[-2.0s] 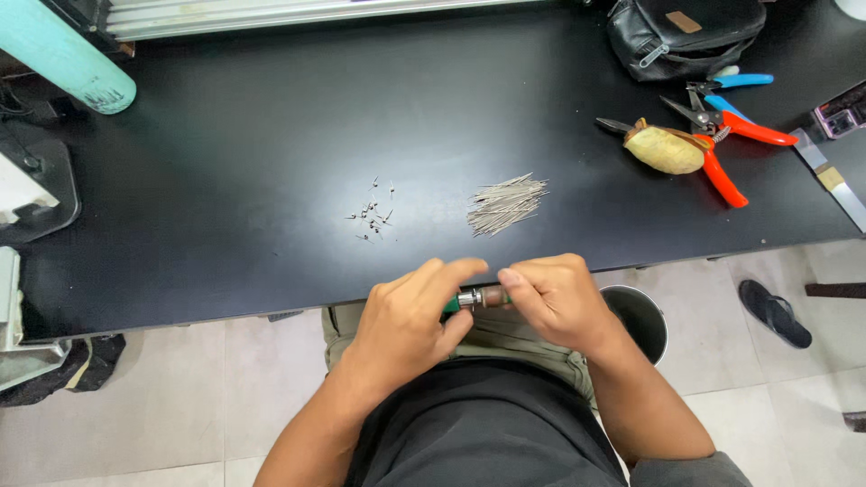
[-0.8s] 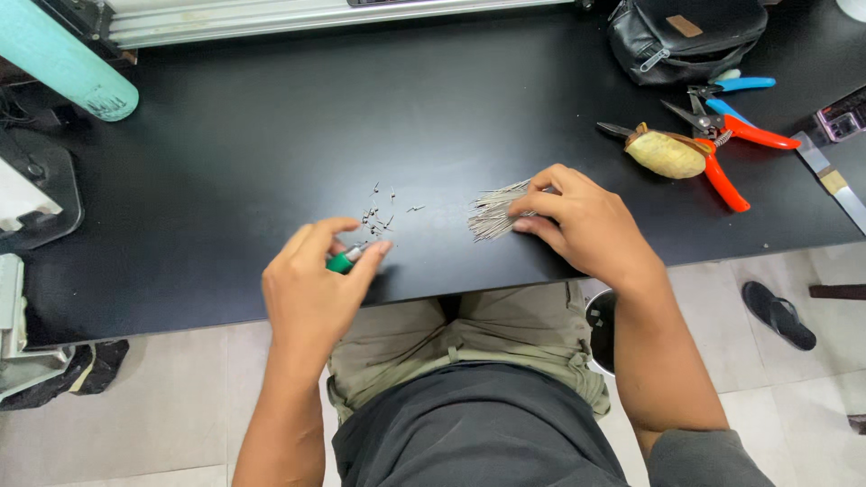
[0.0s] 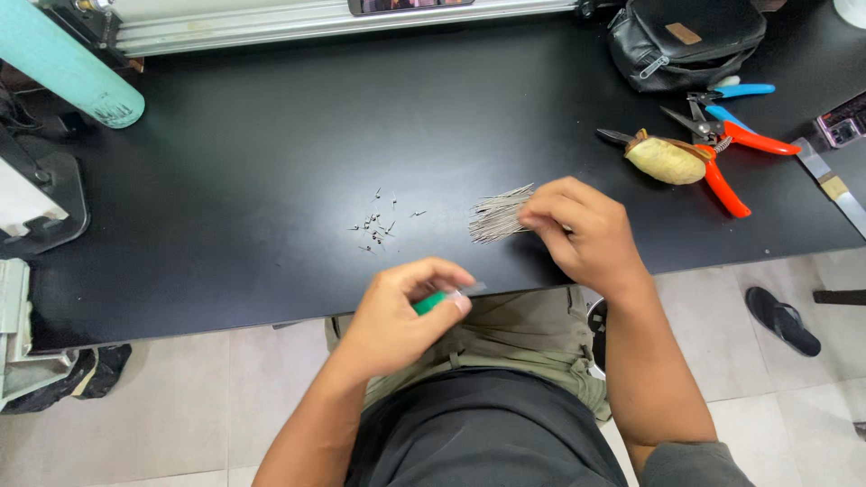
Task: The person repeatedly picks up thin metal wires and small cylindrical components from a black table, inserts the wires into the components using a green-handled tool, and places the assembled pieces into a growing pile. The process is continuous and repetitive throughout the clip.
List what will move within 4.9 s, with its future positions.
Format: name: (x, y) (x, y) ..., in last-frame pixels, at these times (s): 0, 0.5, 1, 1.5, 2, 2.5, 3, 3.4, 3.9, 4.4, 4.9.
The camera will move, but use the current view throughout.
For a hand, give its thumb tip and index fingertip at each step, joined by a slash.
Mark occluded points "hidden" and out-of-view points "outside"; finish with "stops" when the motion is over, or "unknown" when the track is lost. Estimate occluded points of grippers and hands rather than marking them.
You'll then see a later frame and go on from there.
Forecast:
green-handled tool with thin metal rod: (440, 300) (463, 324) (452, 302) (462, 311) (457, 309) (470, 312) (461, 308) (391, 267) (421, 299) (473, 324) (458, 304)
metal winding cylinder with green end: hidden hidden (514, 290) (498, 304) (495, 304) (497, 306) (494, 304) (580, 229) (561, 248) (541, 270) (520, 293)
thin metal wire: hidden (491, 310) (460, 269) (483, 324) (477, 304) (483, 309) (482, 304) hidden hidden hidden hidden
thin metal wire: hidden hidden hidden hidden hidden hidden hidden hidden hidden (501, 311) (468, 284)
left hand: (461, 302)/(470, 279) (482, 330)/(497, 314) (472, 312)/(469, 286) (470, 321)/(468, 299) (457, 302)/(480, 278) (454, 304)/(478, 295) (459, 306)/(480, 270) (421, 260)/(398, 211) (451, 294)/(454, 268) (490, 330)/(509, 312) (474, 313)/(473, 289)
right hand: (525, 212)/(524, 221) (502, 291)/(502, 302) (515, 298)/(513, 289) (509, 300)/(502, 296) (498, 300)/(490, 306) (503, 284)/(500, 312) (501, 290)/(495, 315) (554, 229)/(540, 208) (522, 211)/(525, 210) (509, 292)/(514, 297) (514, 303)/(511, 290)

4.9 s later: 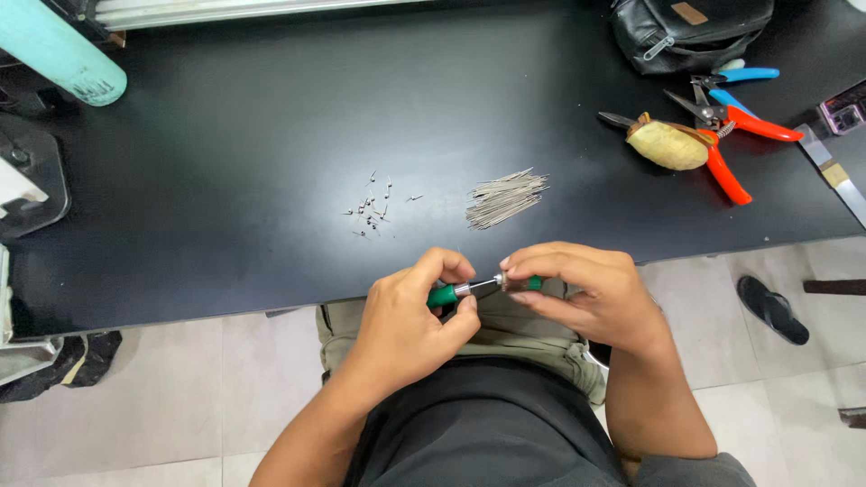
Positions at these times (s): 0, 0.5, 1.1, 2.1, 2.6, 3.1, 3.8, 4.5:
green-handled tool with thin metal rod: (453, 292) (456, 305) (460, 305) (457, 302) (352, 244) (414, 290) (450, 295) (441, 296)
metal winding cylinder with green end: (517, 281) (491, 299) (497, 298) (489, 296) hidden hidden (524, 260) (502, 282)
thin metal wire: (464, 272) (477, 302) (479, 300) (477, 297) hidden hidden hidden hidden
left hand: (470, 301)/(469, 277) (465, 312)/(466, 287) (461, 304)/(485, 281) (455, 301)/(477, 266) (385, 236)/(356, 209) (448, 290)/(458, 265) (468, 305)/(474, 277) (457, 306)/(460, 280)
right hand: (511, 291)/(508, 278) (502, 292)/(501, 301) (505, 278)/(505, 312) (495, 278)/(497, 316) (543, 213)/(533, 197) (518, 212)/(521, 220) (522, 272)/(504, 238) (517, 283)/(505, 287)

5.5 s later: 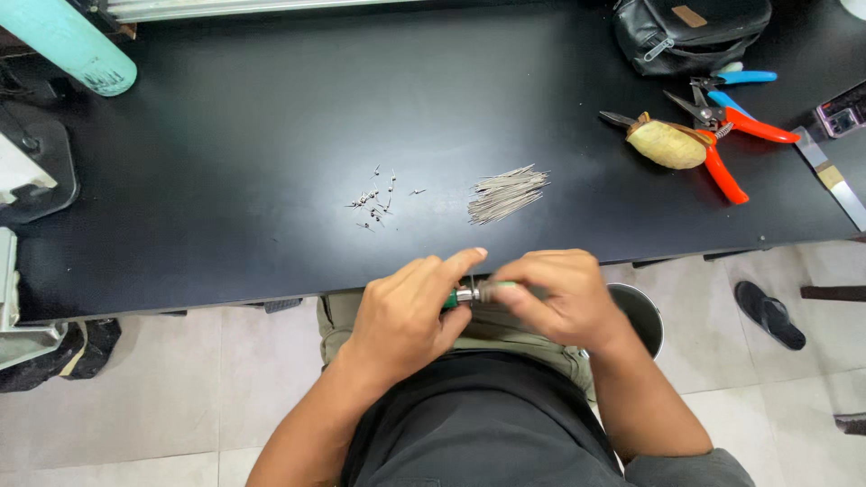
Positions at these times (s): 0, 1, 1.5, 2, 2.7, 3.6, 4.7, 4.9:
green-handled tool with thin metal rod: (455, 298) (458, 295) (356, 233) (420, 273) (452, 293) (453, 283) (463, 287) (464, 288)
metal winding cylinder with green end: (492, 291) (491, 293) hidden hidden hidden (514, 272) (495, 284) (495, 284)
thin metal wire: hidden hidden hidden hidden (506, 254) (461, 245) (482, 288) (476, 301)
left hand: (454, 288)/(480, 264) (461, 295)/(481, 260) (390, 228)/(364, 203) (446, 271)/(444, 242) (467, 299)/(483, 274) (468, 292)/(468, 264) (456, 278)/(478, 273) (456, 282)/(481, 267)
right hand: (499, 286)/(491, 291) (500, 277)/(497, 308) (539, 203)/(532, 190) (520, 197)/(530, 200) (524, 223)/(525, 236) (516, 281)/(514, 273) (502, 262)/(511, 300) (498, 291)/(490, 282)

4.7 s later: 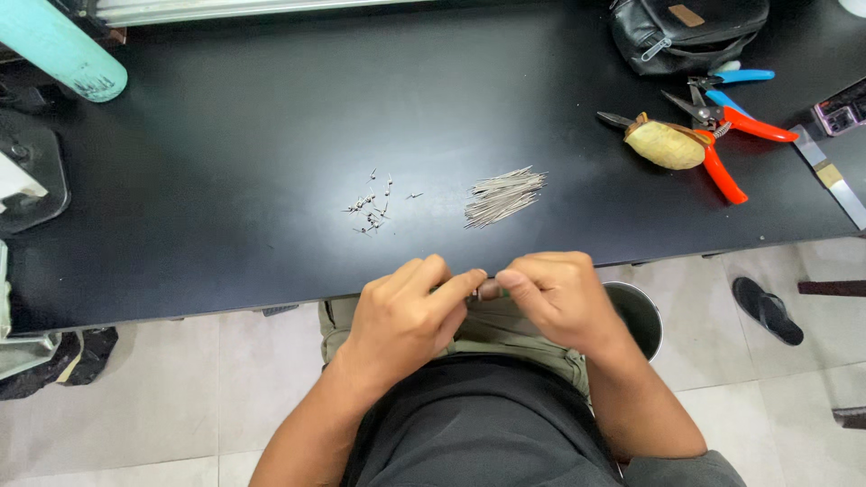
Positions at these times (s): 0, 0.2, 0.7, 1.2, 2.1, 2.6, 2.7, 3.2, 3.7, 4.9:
green-handled tool with thin metal rod: (458, 293) (460, 294) (459, 296) (395, 255) (455, 308) (448, 284) (448, 285) (459, 294) (459, 297) (432, 274)
metal winding cylinder with green end: (491, 289) (491, 290) (493, 291) (573, 197) (536, 243) (513, 272) (510, 274) (496, 288) (493, 291) (553, 225)
thin metal wire: hidden hidden hidden hidden (489, 290) (455, 245) (452, 247) (474, 265) (477, 290) hidden
left hand: (452, 284)/(474, 278) (452, 287)/(476, 272) (457, 291)/(481, 262) (425, 253)/(407, 202) (471, 316)/(493, 291) (462, 298)/(464, 266) (461, 302)/(463, 269) (474, 303)/(471, 276) (459, 294)/(484, 265) (449, 288)/(445, 218)
right hand: (498, 268)/(507, 305) (494, 297)/(486, 288) (497, 274)/(509, 305) (553, 198)/(535, 179) (503, 262)/(504, 270) (512, 280)/(505, 265) (508, 282)/(505, 273) (509, 269)/(524, 304) (504, 274)/(505, 307) (539, 242)/(530, 205)

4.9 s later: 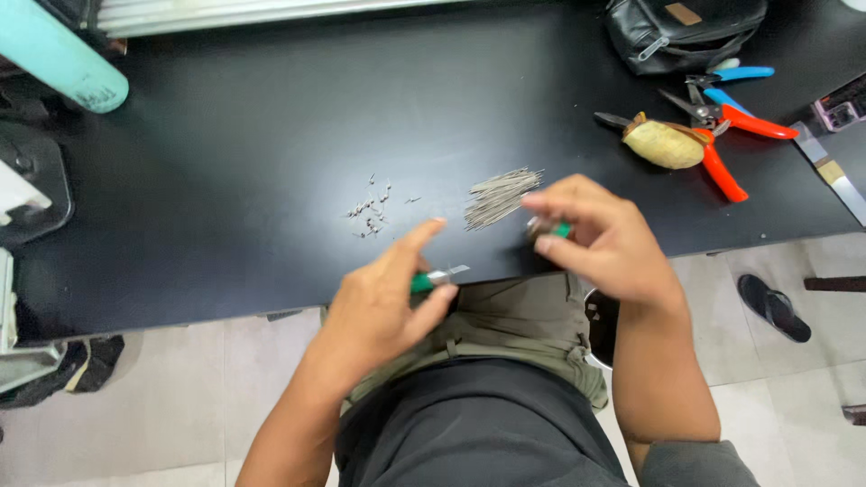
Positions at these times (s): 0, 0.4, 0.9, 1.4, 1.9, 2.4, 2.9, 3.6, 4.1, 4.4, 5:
green-handled tool with thin metal rod: (428, 280) (366, 260) (456, 309) (450, 293) (448, 296) (468, 303) (460, 300) (458, 302) (375, 258) (326, 246) (453, 317)
metal winding cylinder with green end: (548, 229) (541, 236) (533, 245) (524, 254) (487, 285) (493, 297) (484, 291) (494, 297) (547, 206) (545, 214) (541, 231)
thin metal wire: hidden hidden (507, 280) (466, 260) (464, 264) (478, 301) (468, 314) (480, 299) hidden hidden hidden
left hand: (446, 293)/(440, 224) (398, 251)/(386, 223) (471, 317)/(483, 285) (468, 303)/(473, 274) (463, 306)/(466, 280) (455, 300)/(472, 290) (449, 303)/(463, 299) (459, 296)/(477, 262) (407, 256)/(386, 210) (356, 236)/(340, 206) (472, 324)/(491, 300)
right hand: (535, 246)/(525, 210) (513, 197)/(521, 203) (519, 248)/(522, 256) (525, 267)/(498, 240) (510, 287)/(499, 299) (501, 268)/(523, 311) (494, 296)/(484, 281) (499, 276)/(505, 316) (527, 217)/(516, 192) (516, 188)/(522, 193) (491, 282)/(496, 287)

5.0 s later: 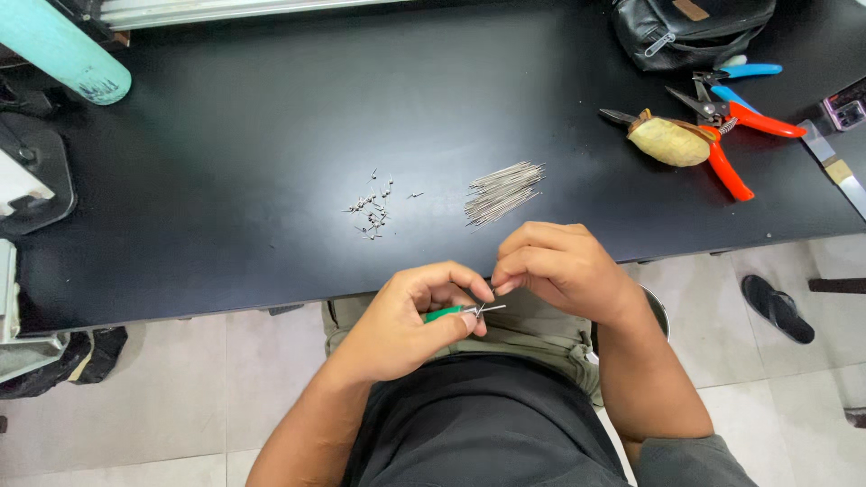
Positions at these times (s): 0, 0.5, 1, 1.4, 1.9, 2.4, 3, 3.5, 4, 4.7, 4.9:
green-handled tool with thin metal rod: (455, 313) (453, 303) (448, 295) (453, 304) (463, 303) (459, 298) (462, 298) (343, 238) (440, 301) (461, 309) (457, 296)
metal winding cylinder with green end: (544, 228) (539, 244) (502, 282) (489, 299) (490, 299) (495, 291) (496, 294) hidden hidden hidden (524, 243)
thin metal wire: (486, 299) (476, 287) (461, 274) (475, 299) (473, 321) (476, 286) (484, 294) hidden hidden hidden hidden
thin metal wire: hidden hidden hidden hidden hidden hidden hidden hidden hidden (491, 299) (482, 262)
left hand: (474, 320)/(493, 296) (467, 312)/(480, 281) (459, 309)/(463, 275) (467, 319)/(476, 286) (457, 300)/(470, 295) (458, 294)/(484, 260) (465, 297)/(486, 256) (375, 227)/(348, 203) (466, 305)/(477, 284) (480, 320)/(498, 298) (472, 309)/(485, 282)
right hand: (492, 278)/(498, 283) (519, 252)/(498, 230) (507, 289)/(504, 288) (510, 303)/(500, 319) (499, 307)/(493, 302) (503, 286)/(494, 291) (504, 277)/(502, 310) (533, 204)/(528, 192) (514, 226)/(521, 230) (497, 284)/(500, 290) (522, 259)/(496, 225)

